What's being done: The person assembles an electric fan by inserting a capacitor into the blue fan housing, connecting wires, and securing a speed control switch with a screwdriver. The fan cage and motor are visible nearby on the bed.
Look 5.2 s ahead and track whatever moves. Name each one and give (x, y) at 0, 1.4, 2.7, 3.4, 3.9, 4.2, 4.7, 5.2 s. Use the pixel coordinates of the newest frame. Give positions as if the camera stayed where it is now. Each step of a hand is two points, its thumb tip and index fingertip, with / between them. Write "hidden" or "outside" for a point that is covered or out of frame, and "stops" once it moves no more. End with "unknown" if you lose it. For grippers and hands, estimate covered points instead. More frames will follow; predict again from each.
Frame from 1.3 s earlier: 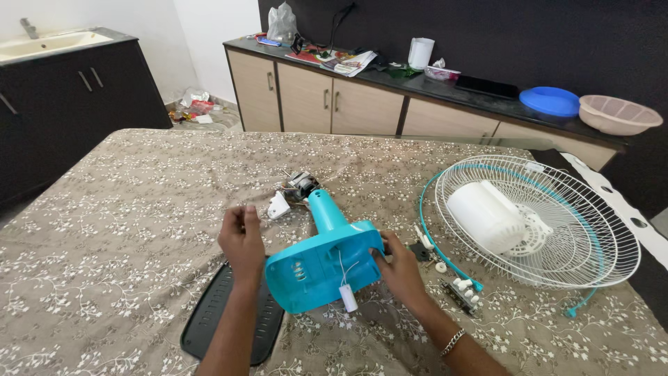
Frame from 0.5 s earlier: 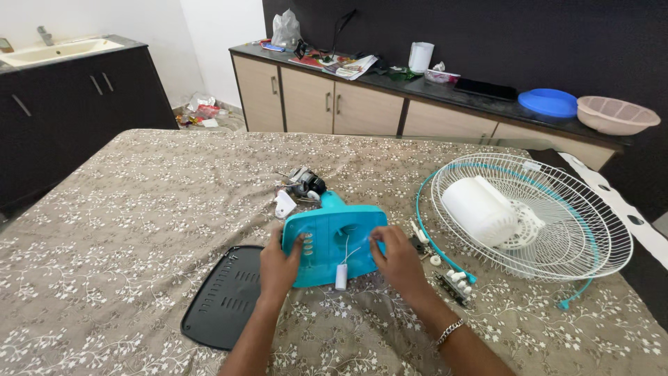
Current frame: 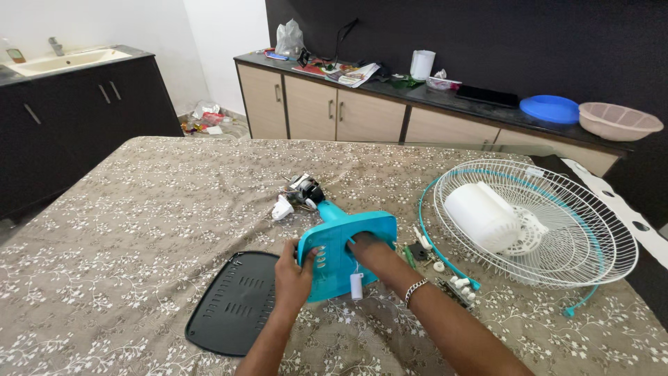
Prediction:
blue fan housing with motor: (342, 249) (337, 252) (342, 245) (332, 243) (330, 243) (329, 241) (332, 242) (326, 241)
left hand: (316, 248)/(305, 246) (299, 195)/(307, 179) (328, 229)/(333, 212) (351, 258)/(349, 242) (344, 260)/(347, 255) (338, 266)/(341, 259) (343, 255)/(343, 244) (340, 254)/(342, 249)
right hand: (354, 250)/(345, 240) (350, 252)/(343, 246) (361, 251)/(360, 240) (367, 259)/(372, 251) (360, 273)/(358, 266) (353, 275)/(360, 264) (352, 273)/(354, 265) (357, 268)/(354, 258)

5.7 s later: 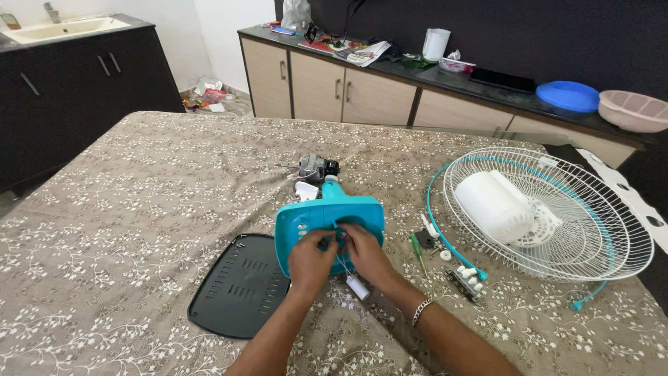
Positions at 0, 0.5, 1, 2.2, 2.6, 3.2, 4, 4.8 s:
left hand: (335, 238)/(332, 231) (333, 242)/(330, 233) (332, 239)/(329, 229) (333, 237)/(332, 224) (332, 234)/(331, 230) (334, 227)/(326, 232) (334, 231)/(333, 226) (351, 227)/(345, 226)
right hand: (347, 238)/(340, 223) (341, 237)/(337, 228) (345, 233)/(342, 226) (345, 233)/(343, 226) (343, 234)/(343, 228) (342, 234)/(338, 228) (344, 231)/(341, 225) (406, 252)/(415, 243)

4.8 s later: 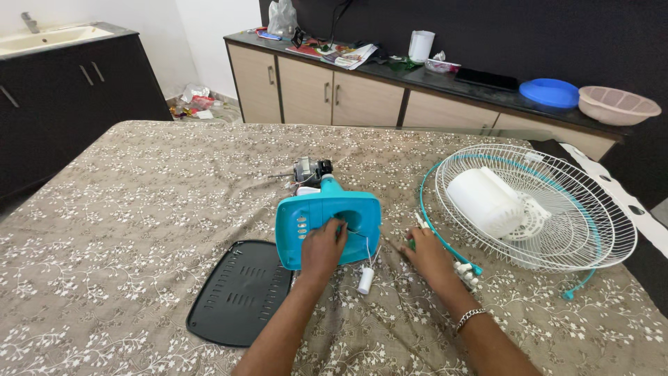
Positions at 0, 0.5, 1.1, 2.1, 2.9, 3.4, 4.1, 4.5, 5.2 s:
green screwdriver: (411, 244) (401, 227) (359, 217) (353, 240) (362, 235) (350, 241) stops
left hand: (347, 227)/(341, 227) (342, 228)/(335, 226) (333, 229)/(326, 229) (322, 228)/(314, 225) (342, 235)/(339, 229) (325, 224)/(322, 224) (322, 223)/(310, 224) (321, 223)/(309, 225) (322, 223)/(311, 229)
right hand: (402, 249)/(410, 240) (401, 236)/(404, 226) (364, 226)/(363, 217) (349, 243)/(350, 236) (359, 235)/(359, 233) (346, 242)/(347, 235) stops

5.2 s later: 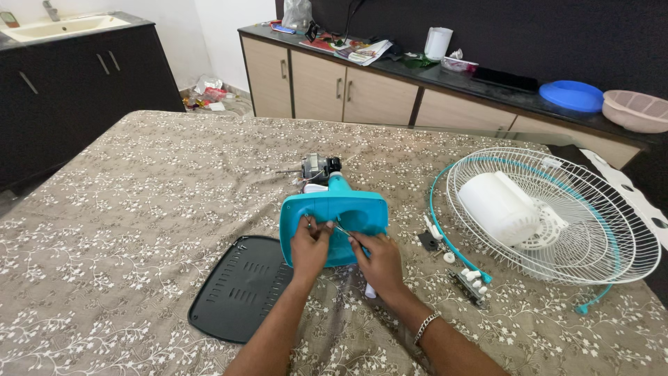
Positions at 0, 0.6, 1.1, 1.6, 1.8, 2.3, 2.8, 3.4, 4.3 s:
green screwdriver: (355, 240) (355, 240) (400, 219) (406, 234) (408, 237) (411, 246) stops
right hand: (351, 241)/(352, 234) (349, 242)/(349, 235) (396, 218)/(396, 219) (403, 238)/(412, 229) (402, 217)/(407, 216) (343, 235)/(342, 221) (344, 230)/(342, 224) stops

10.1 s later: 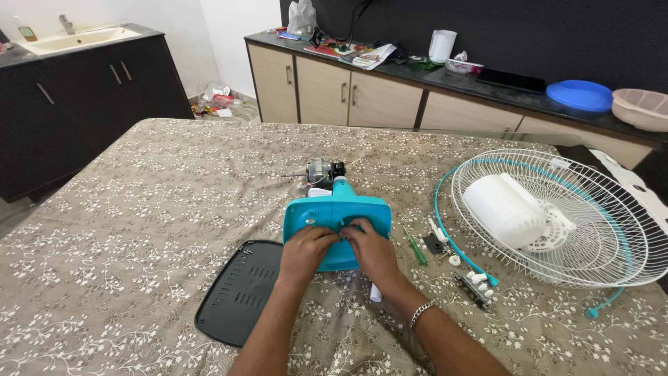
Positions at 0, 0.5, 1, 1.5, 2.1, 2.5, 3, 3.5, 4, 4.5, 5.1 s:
left hand: (329, 244)/(337, 236) (338, 232)/(335, 231) (332, 241)/(338, 233) (334, 236)/(334, 232) (334, 240)/(337, 233) (335, 238)/(338, 231) (333, 226)/(329, 229) (326, 244)/(338, 235) (332, 232)/(333, 231) (330, 227)/(332, 234) (327, 242)/(336, 236)

